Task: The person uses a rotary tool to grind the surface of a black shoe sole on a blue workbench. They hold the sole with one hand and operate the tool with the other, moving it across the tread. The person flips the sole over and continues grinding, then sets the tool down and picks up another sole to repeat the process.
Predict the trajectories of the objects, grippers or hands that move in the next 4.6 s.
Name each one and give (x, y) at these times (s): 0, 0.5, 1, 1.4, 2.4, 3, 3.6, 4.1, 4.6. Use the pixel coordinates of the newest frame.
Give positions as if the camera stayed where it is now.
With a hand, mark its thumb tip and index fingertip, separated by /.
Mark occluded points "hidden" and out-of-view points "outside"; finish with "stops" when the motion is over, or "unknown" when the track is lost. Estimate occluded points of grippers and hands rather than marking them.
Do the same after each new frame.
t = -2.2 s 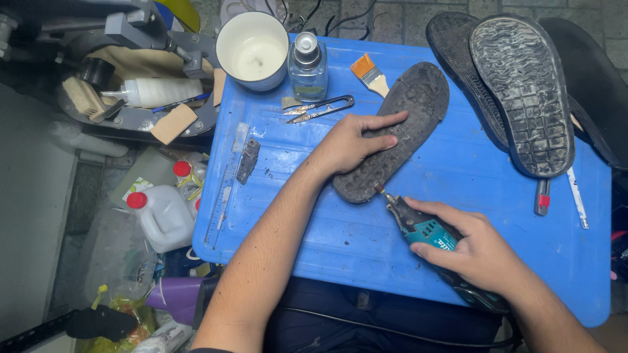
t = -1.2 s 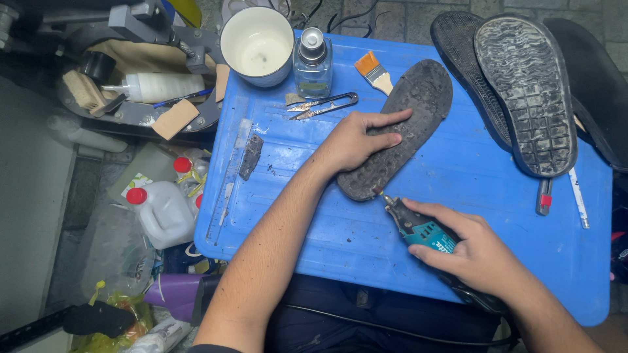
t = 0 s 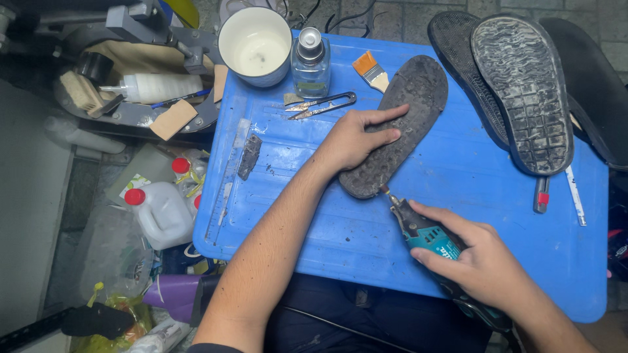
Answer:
teal rotary tool: (437, 250) (430, 250) (430, 248) (426, 252) (429, 252) (448, 244) (444, 242) (442, 245) (442, 247)
black sole with dimpled underside: (396, 127) (396, 128) (397, 127) (395, 128) (392, 121) (378, 107) stops
left hand: (401, 136)/(408, 107) (400, 137)/(408, 107) (398, 137)/(407, 108) (399, 137)/(407, 108) (397, 127)/(400, 97) (393, 131)/(378, 80) stops
right hand: (414, 255)/(409, 205) (405, 254)/(401, 203) (410, 255)/(404, 203) (405, 259)/(400, 209) (409, 258)/(408, 210) (426, 243)/(427, 197) (419, 243)/(424, 195) (421, 249)/(423, 204) (420, 251)/(422, 205)

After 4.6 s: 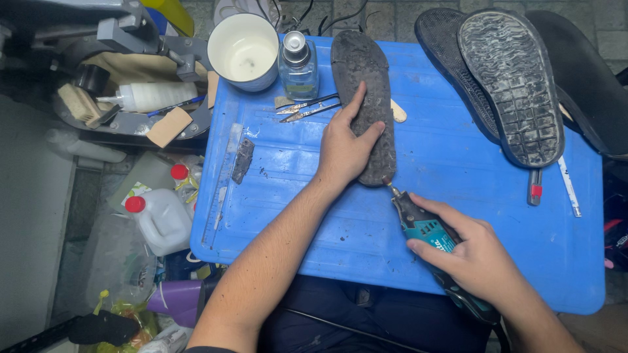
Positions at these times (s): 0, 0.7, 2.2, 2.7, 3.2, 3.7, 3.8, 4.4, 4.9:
teal rotary tool: (435, 243) (465, 241) (454, 241) (504, 236) (499, 235) (474, 233) stops
black sole with dimpled underside: (366, 108) (375, 104) (374, 102) (385, 147) (355, 164) (348, 162) stops
left hand: (382, 128)/(363, 81) (402, 142)/(400, 113) (398, 142)/(391, 112) (397, 226)/(419, 165) (395, 189)/(398, 129) (390, 188)/(392, 129) stops
right hand: (413, 248)/(414, 202) (444, 235)/(451, 191) (431, 236)/(443, 192) (512, 217)/(506, 179) (481, 225)/(488, 178) (447, 229)/(452, 187) stops

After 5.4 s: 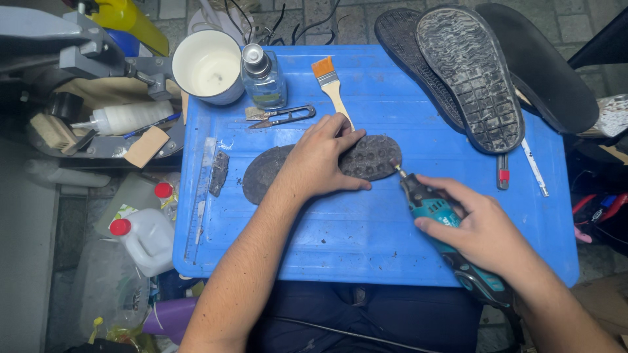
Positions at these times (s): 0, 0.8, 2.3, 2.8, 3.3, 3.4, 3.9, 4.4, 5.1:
teal rotary tool: (442, 225) (441, 182) (427, 211) (417, 217) (416, 217) (417, 218) (403, 233) (400, 241) (399, 241)
black sole with dimpled underside: (322, 168) (316, 178) (326, 186) stops
left hand: (367, 193)/(364, 133) (386, 152)/(383, 151) (343, 211)/(305, 149) stops
right hand: (419, 225)/(419, 180) (445, 152)/(423, 128) (405, 208)/(399, 164) (392, 220)/(389, 170) (390, 220)/(388, 171) (392, 223)/(387, 175) (379, 238)/(372, 188) (372, 252)/(365, 200) (374, 251)/(364, 200)

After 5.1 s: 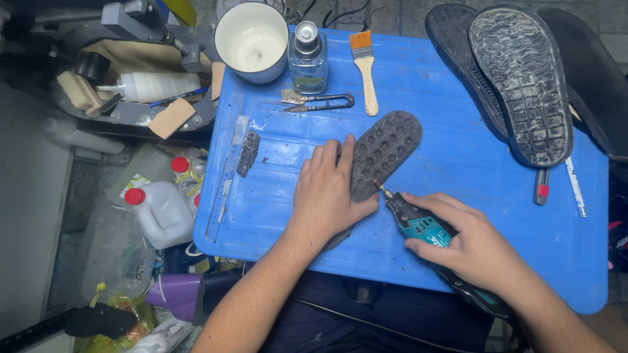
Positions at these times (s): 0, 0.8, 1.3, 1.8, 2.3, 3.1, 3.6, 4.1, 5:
teal rotary tool: (435, 241) (435, 241) (447, 217) (455, 184) (451, 179) (436, 184) (435, 187) (433, 190) (430, 185)
black sole with dimpled underside: (361, 177) (362, 176) (361, 168) (349, 162) (348, 161) (335, 159) (337, 154) (332, 155) (332, 155)
left hand: (374, 202)/(347, 137) (374, 202)/(347, 138) (373, 197)/(347, 131) (429, 258)/(412, 225) (334, 211)/(309, 158) (292, 179)/(289, 158) (288, 180)/(289, 159) outside/(381, 351) unknown
right hand: (408, 248)/(402, 196) (407, 249)/(401, 196) (433, 203)/(433, 163) (477, 161)/(458, 139) (454, 168)/(453, 135) (430, 161)/(452, 139) (426, 165)/(454, 135) (430, 163)/(452, 132) (454, 154)/(467, 132)

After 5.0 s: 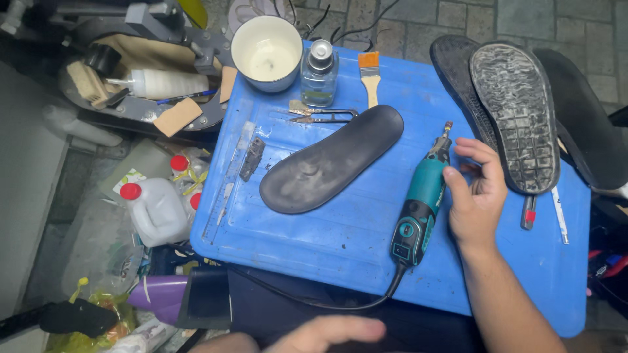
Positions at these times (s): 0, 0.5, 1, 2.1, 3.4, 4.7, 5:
black sole with dimpled underside: (333, 161) (344, 171) (449, 138) (509, 128) (479, 147) (408, 150) (370, 135)
right hand: (446, 173)/(460, 154) (415, 176)/(427, 137) (496, 148)/(497, 141) (476, 156)/(470, 132) (463, 158)/(532, 132) (472, 158)/(502, 116) (421, 179)/(435, 146)

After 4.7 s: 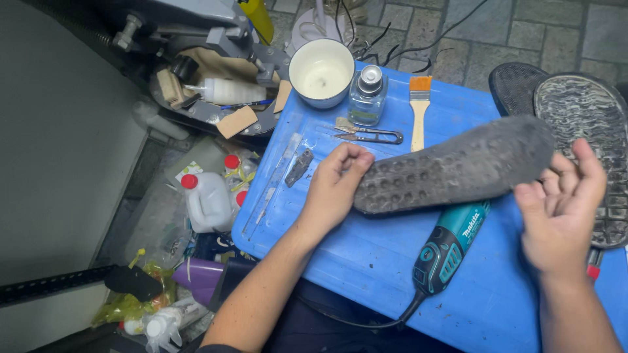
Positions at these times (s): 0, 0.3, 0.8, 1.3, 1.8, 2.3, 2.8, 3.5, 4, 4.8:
teal rotary tool: (454, 232) (454, 232) (454, 232) (454, 232) (454, 232) (454, 232) (458, 225) (478, 220) (475, 221) (472, 219)
black sole with dimpled underside: (453, 169) (414, 149) (400, 155) (464, 150) (440, 145) stops
black sole with dimpled underside: outside outside outside outside outside (543, 165) (421, 184) (414, 189) (412, 193) (424, 185)
black outsole with whitish grid pattern: (589, 137) (589, 137) (576, 131) outside (553, 146) stops
left hand: (371, 158)/(374, 159) (355, 184)/(355, 165) (353, 214)/(342, 166) (372, 216)/(398, 192) (389, 213)/(400, 195) (435, 190)/(425, 141) (371, 181)/(376, 152) (340, 175)/(345, 167) (363, 249)/(355, 217) (403, 213)/(404, 203)
right hand: (529, 186)/(574, 145) (467, 200)/(489, 168) (539, 180)/(590, 153) (600, 174)/outside outside (515, 204)/(477, 180) (446, 210)/(499, 182) (474, 212)/(497, 172) stops

